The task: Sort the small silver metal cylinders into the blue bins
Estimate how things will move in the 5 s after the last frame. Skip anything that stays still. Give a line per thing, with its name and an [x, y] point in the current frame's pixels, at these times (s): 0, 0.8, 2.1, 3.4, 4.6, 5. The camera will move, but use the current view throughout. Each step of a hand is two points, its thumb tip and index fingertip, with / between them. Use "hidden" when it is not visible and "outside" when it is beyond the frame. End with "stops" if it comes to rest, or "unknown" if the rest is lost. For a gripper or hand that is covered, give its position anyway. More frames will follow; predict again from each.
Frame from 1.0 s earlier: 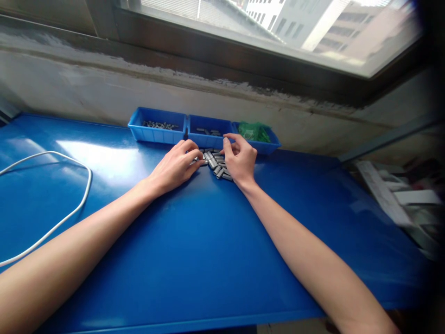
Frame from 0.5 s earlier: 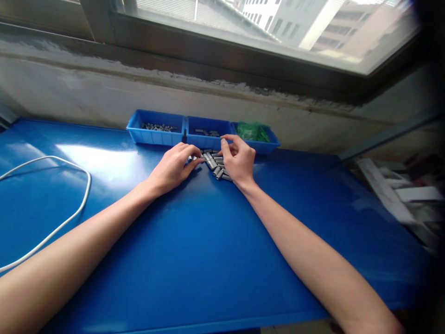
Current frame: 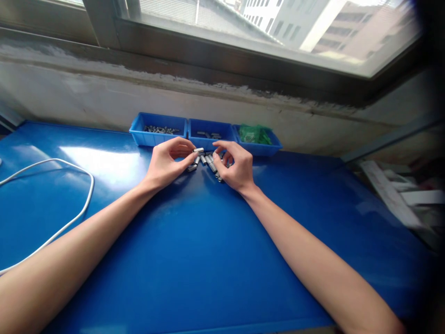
small silver metal cylinder: [199, 150] [224, 137] hidden hidden hidden hidden
small silver metal cylinder: hidden hidden [196, 153] [224, 138] hidden hidden
left hand: [205, 157]/[195, 151] [202, 166]/[200, 160] [203, 153]/[195, 151] [203, 158]/[200, 157] [203, 157]/[199, 149] [202, 151]/[195, 150]
right hand: [215, 155]/[213, 146] [223, 142]/[224, 141] [226, 140]/[223, 142] [222, 142]/[223, 142] [220, 144]/[218, 146] [205, 163]/[203, 152]

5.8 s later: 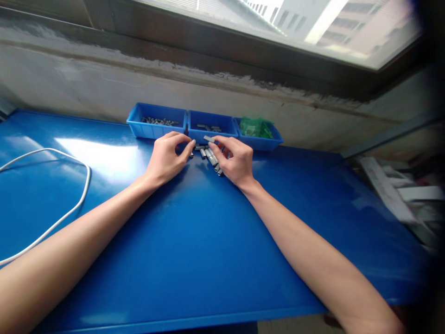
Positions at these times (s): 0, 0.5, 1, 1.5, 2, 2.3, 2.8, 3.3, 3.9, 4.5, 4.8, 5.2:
pile of small silver cylinders: [212, 159] [212, 159] [212, 159] [212, 159] [212, 159] [212, 159] [212, 159] [237, 162] [225, 155] [214, 159] stops
left hand: [197, 143]/[195, 147] [197, 156]/[199, 155] [196, 147]/[191, 145] [203, 145]/[195, 145] [207, 148]/[197, 153] [206, 143]/[200, 149] [208, 167]/[211, 162] [233, 177]/[240, 168] [222, 168]/[225, 167] [217, 151]/[210, 147] [213, 143]/[204, 150] [212, 141]/[199, 157]
right hand: [211, 145]/[210, 141] [227, 132]/[228, 131] [226, 132]/[225, 132] [213, 144]/[212, 138] [202, 160]/[199, 152] [204, 153]/[203, 150] [226, 133]/[227, 132] [252, 130]/[239, 148] [241, 132]/[232, 149] [223, 144]/[219, 143] [213, 156]/[211, 145] [210, 154]/[209, 149]

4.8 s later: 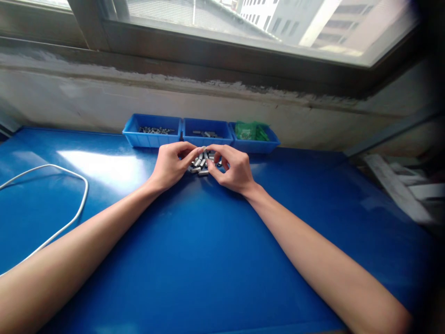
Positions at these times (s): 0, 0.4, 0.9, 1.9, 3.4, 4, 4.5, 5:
pile of small silver cylinders: [202, 164] [202, 164] [202, 164] [202, 164] [202, 164] [213, 160] [203, 162] [203, 162]
small silver metal cylinder: [204, 149] [205, 151] [224, 136] hidden hidden hidden hidden hidden
small silver metal cylinder: hidden hidden hidden [204, 154] [217, 139] hidden hidden hidden
left hand: [207, 149]/[199, 156] [206, 147]/[194, 163] [212, 166]/[209, 163] [207, 157]/[209, 149] [209, 152]/[204, 151] [215, 177]/[216, 179] [208, 161]/[215, 158] [208, 151]/[204, 152]
right hand: [208, 161]/[205, 151] [205, 160]/[204, 154] [225, 138]/[226, 139] [224, 138]/[221, 139] [217, 142]/[219, 141] [226, 137]/[225, 133] [226, 138]/[223, 138] [219, 145]/[216, 143]

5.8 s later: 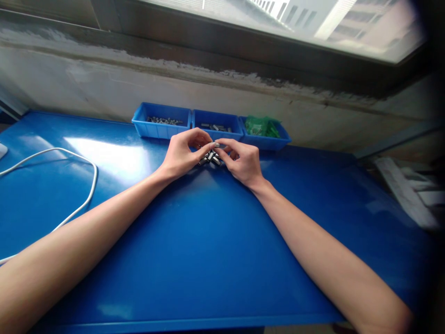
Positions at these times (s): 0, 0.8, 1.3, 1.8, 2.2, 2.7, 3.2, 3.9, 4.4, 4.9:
small silver metal cylinder: [216, 146] [232, 130] hidden hidden hidden hidden hidden hidden hidden hidden
small silver metal cylinder: hidden hidden hidden [204, 143] [206, 147] [211, 146] [209, 149] [232, 130] hidden hidden
small silver metal cylinder: hidden hidden hidden hidden hidden hidden hidden hidden [210, 154] [205, 139]
left hand: [222, 146]/[212, 144] [213, 159]/[211, 156] [207, 155]/[211, 152] [210, 145]/[208, 138] [213, 152]/[206, 144] [213, 147]/[207, 143] [216, 149]/[207, 144] [215, 167]/[214, 164] [213, 156]/[212, 155] [211, 141]/[204, 144]
right hand: [216, 150]/[215, 144] [232, 132]/[234, 133] [232, 133]/[232, 132] [226, 138]/[225, 137] [222, 143]/[220, 142] [214, 155]/[212, 145] [213, 156]/[209, 150] [233, 134]/[235, 133] [231, 135]/[230, 131] [218, 150]/[215, 142]

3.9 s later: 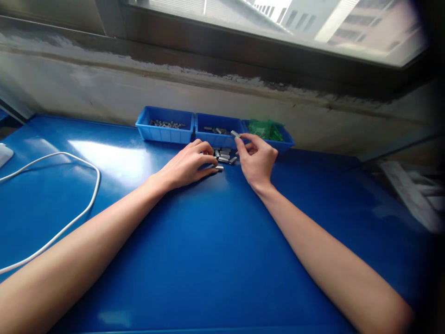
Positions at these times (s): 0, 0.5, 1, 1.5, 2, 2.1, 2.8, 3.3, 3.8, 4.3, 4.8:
small silver metal cylinder: hidden [212, 157] [208, 143] [214, 151] [215, 153] [216, 150] [236, 135] hidden hidden hidden hidden
left hand: [217, 170]/[217, 167] [216, 160]/[215, 158] [214, 145]/[207, 148] [218, 154]/[210, 149] [218, 156]/[211, 152] [217, 151]/[211, 148] [204, 163]/[213, 157] [203, 157]/[211, 148] [206, 158]/[208, 156] [197, 156]/[203, 154] [207, 146]/[212, 137]
right hand: [236, 138]/[238, 136] [234, 138]/[233, 134] [221, 153]/[218, 145] [217, 158]/[216, 146] [215, 158]/[213, 151] [217, 155]/[216, 150] [235, 137]/[237, 133] [232, 139]/[232, 134] [233, 139]/[233, 135] [238, 138]/[236, 137] [227, 148]/[225, 142]

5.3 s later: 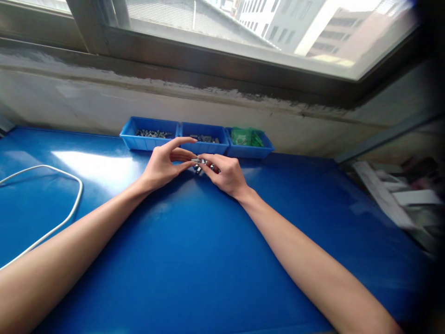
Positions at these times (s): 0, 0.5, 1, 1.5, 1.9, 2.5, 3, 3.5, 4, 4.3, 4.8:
small silver metal cylinder: [197, 161] [201, 154] [212, 142] hidden hidden hidden hidden hidden hidden hidden hidden
small silver metal cylinder: hidden hidden hidden hidden [198, 162] [193, 151] [197, 158] [220, 140] hidden hidden hidden
left hand: [200, 164]/[196, 142] [197, 152]/[195, 156] [205, 176]/[203, 169] [202, 175]/[202, 173] [199, 167]/[201, 164] [198, 153]/[194, 151] [200, 155]/[196, 153] [200, 166]/[199, 161] [192, 165]/[193, 164] [193, 155]/[197, 150] [193, 152]/[193, 144]
right hand: [201, 164]/[197, 158] [205, 159]/[203, 154] [215, 147]/[216, 144] [219, 143]/[217, 141] [218, 143]/[216, 143] [207, 155]/[206, 148] [199, 164]/[197, 157] [222, 142]/[223, 142] [221, 142]/[219, 143] [221, 143]/[218, 145] [215, 147]/[213, 148]

